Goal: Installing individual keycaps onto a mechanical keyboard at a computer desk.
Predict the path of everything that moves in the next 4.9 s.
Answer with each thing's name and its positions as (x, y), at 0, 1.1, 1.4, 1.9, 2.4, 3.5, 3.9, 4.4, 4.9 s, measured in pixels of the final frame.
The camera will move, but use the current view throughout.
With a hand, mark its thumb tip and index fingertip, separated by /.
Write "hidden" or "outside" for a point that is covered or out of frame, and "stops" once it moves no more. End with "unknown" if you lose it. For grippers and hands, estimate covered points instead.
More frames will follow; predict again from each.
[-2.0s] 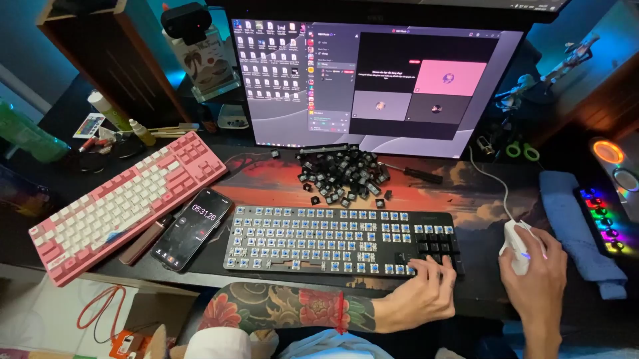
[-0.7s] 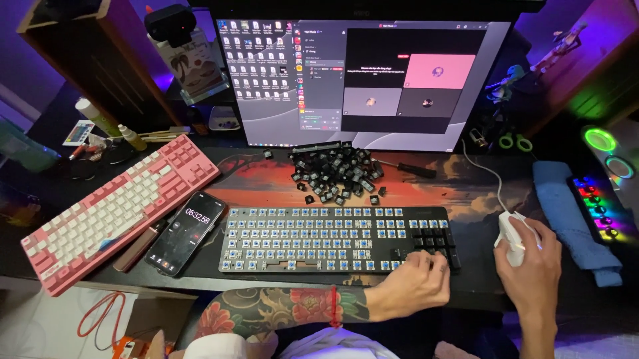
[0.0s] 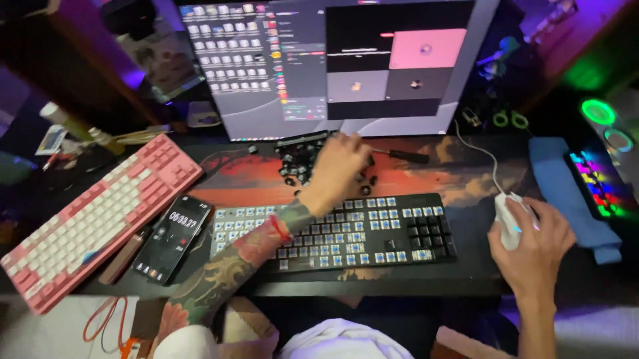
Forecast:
left hand: (354, 162)/(364, 153) (392, 267)/(372, 192) (393, 267)/(369, 193) (395, 265)/(373, 203) (400, 264)/(376, 205) stops
right hand: (501, 226)/(506, 205) (396, 248)/(406, 245) (383, 210)/(379, 190) (401, 233)/(404, 218) (397, 216)/(410, 218) (378, 175)/(376, 145) (410, 225)/(415, 218) (405, 215)/(416, 213) (403, 216)/(422, 211)

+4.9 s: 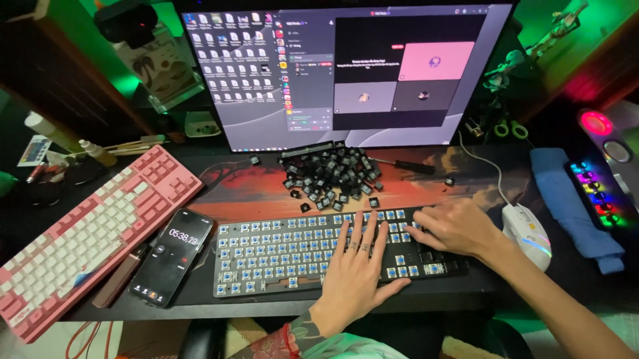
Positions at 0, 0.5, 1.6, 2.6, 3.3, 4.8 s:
left hand: (411, 282)/(387, 220) (408, 281)/(384, 220) (410, 281)/(385, 221) (341, 221)/(333, 213) (375, 224)/(365, 211) (84, 280)/(68, 266)
right hand: (409, 229)/(428, 224) (427, 232)/(439, 227) (418, 225)/(435, 224) (424, 196)/(424, 185) (385, 198)/(379, 173) (107, 265)/(96, 252)

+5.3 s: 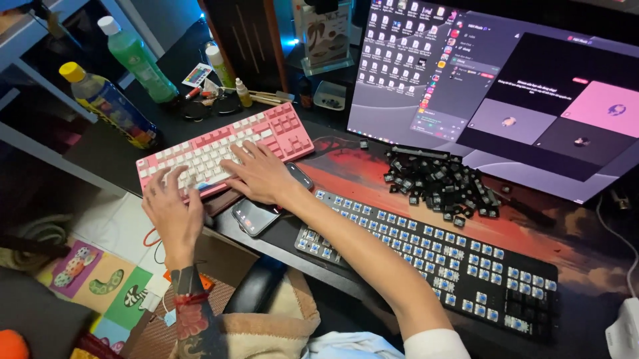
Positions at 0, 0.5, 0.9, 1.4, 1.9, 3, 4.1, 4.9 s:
black-handled screwdriver: (530, 205) (530, 205) (530, 205) (530, 205) (530, 205) (551, 210) (574, 222) (574, 222)
left hand: (191, 193)/(186, 170) (185, 199)/(190, 187) (190, 195)/(171, 172) (192, 187)/(173, 174) (202, 181)/(187, 172) (378, 167)/(390, 143) (435, 221)/(428, 224) (480, 235)/(467, 228)
right hand: (225, 183)/(221, 164) (215, 175)/(214, 160) (206, 177)/(204, 153) (236, 164)/(233, 134) (317, 174)/(317, 169) (533, 212)/(542, 188) (625, 330)/outside (617, 333)/(626, 306)

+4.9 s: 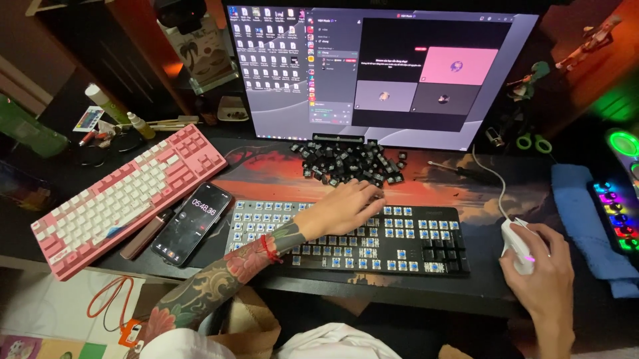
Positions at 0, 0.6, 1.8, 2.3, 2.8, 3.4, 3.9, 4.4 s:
left hand: (385, 203)/(379, 201) (389, 207)/(389, 200) (384, 290)/(400, 264) (380, 293)/(396, 264) stops
right hand: (513, 252)/(513, 228) (513, 251)/(517, 225) (428, 267)/(429, 240) (432, 263)/(437, 254) (412, 209)/(408, 195) (435, 256)/(433, 243) (434, 245)/(439, 240) (413, 198)/(419, 182)

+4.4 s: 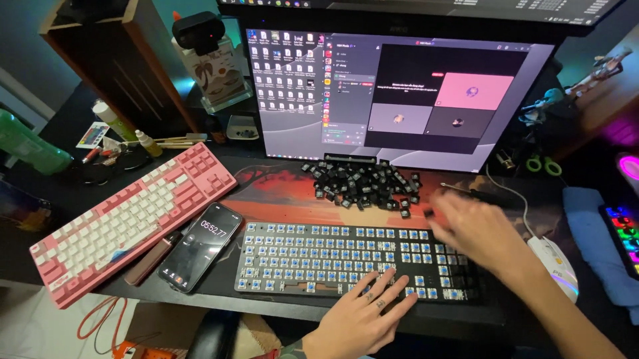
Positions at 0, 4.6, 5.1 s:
white wired mouse: (555, 265) (541, 265) (541, 265)
right hand: (430, 222)/(436, 206) (531, 271)/(540, 247) (532, 272)/(545, 247)

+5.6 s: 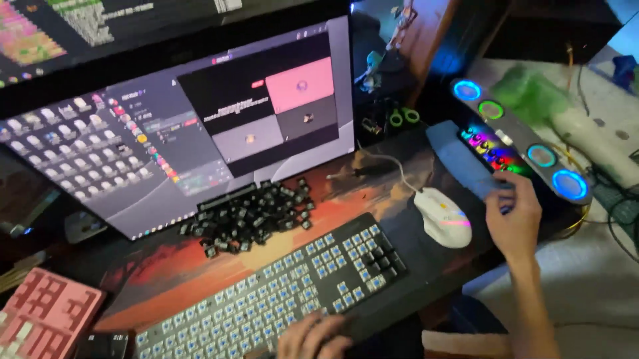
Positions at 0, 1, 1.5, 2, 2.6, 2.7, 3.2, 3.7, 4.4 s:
white wired mouse: (442, 216) (442, 216) (442, 216) (442, 216) (440, 211) (437, 212) stops
left hand: (351, 346)/(353, 336) (342, 324)/(335, 312) (313, 345)/(255, 274) (301, 346)/(262, 266) (302, 345)/(266, 271) (303, 345)/(266, 271) (301, 347)/(265, 272) (298, 348)/(268, 281) (287, 339)/(264, 290)

